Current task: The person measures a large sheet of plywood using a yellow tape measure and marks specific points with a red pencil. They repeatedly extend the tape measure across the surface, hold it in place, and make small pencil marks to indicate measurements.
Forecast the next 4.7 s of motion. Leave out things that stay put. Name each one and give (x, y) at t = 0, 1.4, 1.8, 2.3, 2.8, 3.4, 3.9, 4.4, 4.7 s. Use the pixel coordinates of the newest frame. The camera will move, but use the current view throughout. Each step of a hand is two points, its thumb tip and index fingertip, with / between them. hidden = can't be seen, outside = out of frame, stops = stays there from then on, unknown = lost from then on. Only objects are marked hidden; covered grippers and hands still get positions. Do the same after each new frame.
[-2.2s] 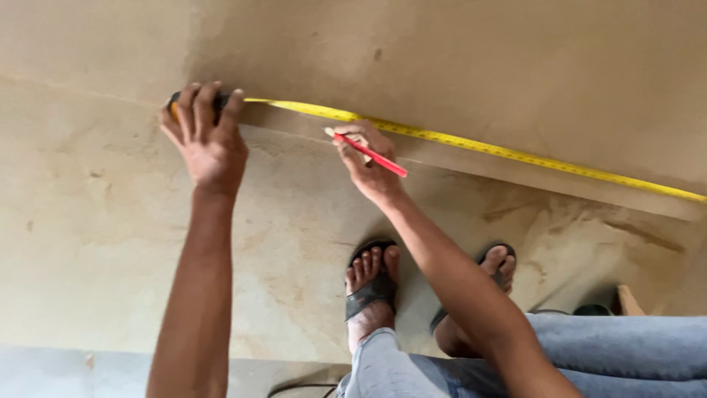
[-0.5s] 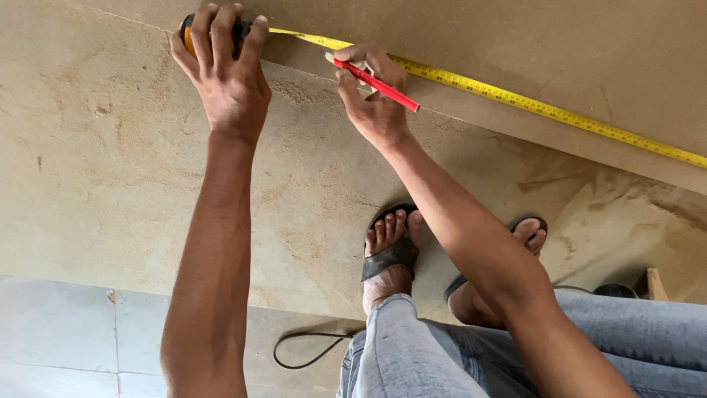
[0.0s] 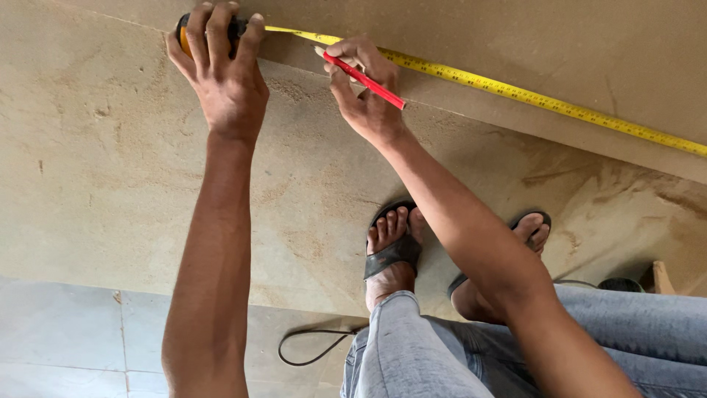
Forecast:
red pencil: (361, 78) (357, 76) (356, 74) (355, 75) (355, 76) (355, 76) (370, 86) stops
right hand: (336, 65)/(332, 55) (340, 65)/(330, 53) (338, 63)/(328, 54) (339, 64)/(328, 53) (338, 64)/(329, 53) (337, 65)/(328, 54) (354, 72)/(345, 63) stops

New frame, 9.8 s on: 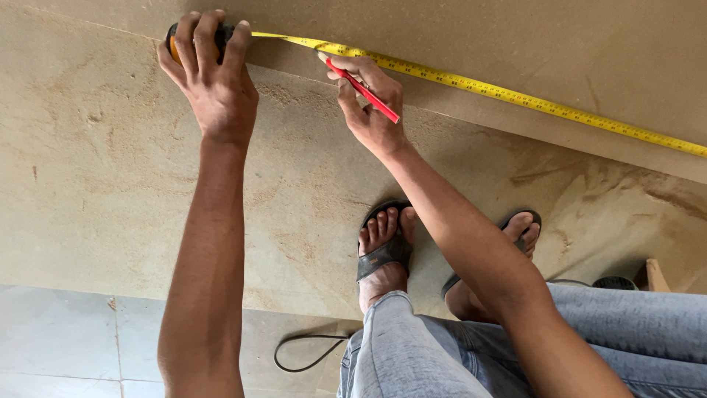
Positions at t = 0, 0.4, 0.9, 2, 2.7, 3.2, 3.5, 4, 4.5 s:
yellow tape measure: (201, 42) (201, 43) (199, 43) (194, 40) (386, 71) (403, 80) (510, 88) (463, 74) (413, 72)
red pencil: (360, 88) (360, 88) (358, 89) (364, 90) (677, 139) outside outside outside outside
left hand: (232, 48)/(246, 33) (232, 48)/(245, 32) (232, 47)/(244, 28) (214, 42)/(239, 28) (399, 80)/(411, 49) (409, 91)/(410, 81) (398, 89)/(402, 78) (398, 83)/(403, 76) (418, 86)/(424, 77)
right hand: (342, 77)/(333, 63) (342, 76)/(334, 64) (339, 76)/(331, 64) (346, 80)/(335, 67) (666, 130)/(668, 116) outside outside outside outside

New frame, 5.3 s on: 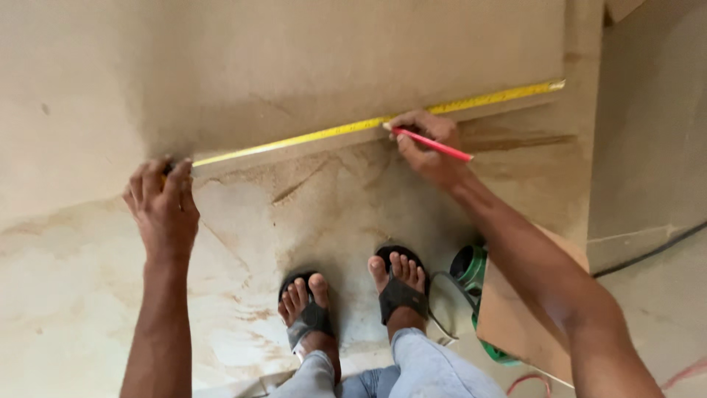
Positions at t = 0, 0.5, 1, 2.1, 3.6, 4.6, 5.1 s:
yellow tape measure: (170, 174) (179, 175) (176, 177) (199, 177) (242, 154) stops
red pencil: (430, 144) (428, 137) (428, 142) (428, 138) (425, 127) stops
left hand: (188, 175)/(188, 168) (196, 180)/(196, 167) (199, 183)/(197, 167) (218, 183)/(213, 163) (259, 158)/(261, 143) stops

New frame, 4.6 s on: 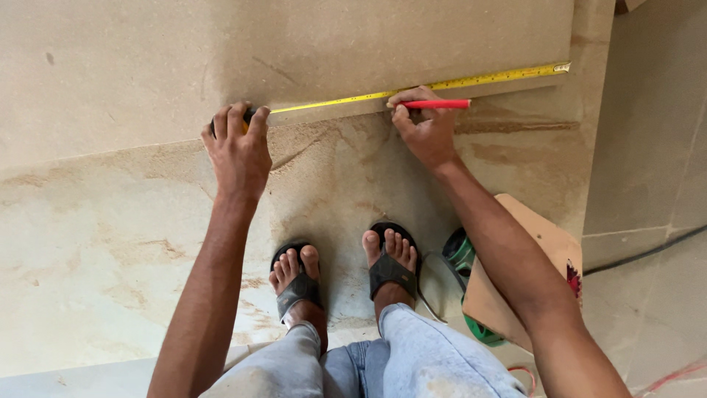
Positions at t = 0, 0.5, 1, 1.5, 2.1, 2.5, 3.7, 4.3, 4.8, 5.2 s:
right hand: (400, 106)/(394, 103) (397, 105)/(395, 100) (409, 101)/(405, 94) (394, 104)/(389, 98) (398, 101)/(393, 96) (393, 101)/(388, 96) (391, 101)/(386, 96) (391, 102)/(385, 99) (390, 103)/(386, 99) (410, 97)/(403, 91)

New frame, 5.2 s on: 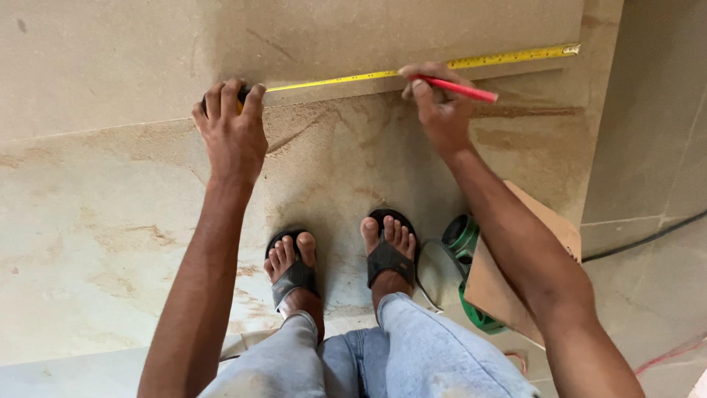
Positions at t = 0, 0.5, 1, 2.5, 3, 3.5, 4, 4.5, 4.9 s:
yellow tape measure: (231, 102) (237, 97) (42, 146) (135, 124) (146, 127) (145, 129) (145, 129) (148, 128) (152, 122)
red pencil: (453, 87) (414, 81) (473, 77) (412, 78) (414, 79) (401, 76) (399, 73) (400, 70) (405, 74)
left hand: (257, 102)/(259, 89) (264, 99)/(262, 77) (100, 159)/(86, 127) (219, 95)/(219, 86) (246, 96)/(241, 89) (231, 98)/(227, 93) (230, 97)/(226, 91) (230, 98)/(225, 93) (186, 127)/(158, 105)
right hand: (417, 78)/(409, 71) (398, 78)/(398, 64) (464, 69)/(460, 64) (397, 75)/(395, 64) (402, 71)/(398, 63) (384, 73)/(385, 61) (385, 68)/(384, 58) (386, 67)/(386, 56) (391, 69)/(391, 60)

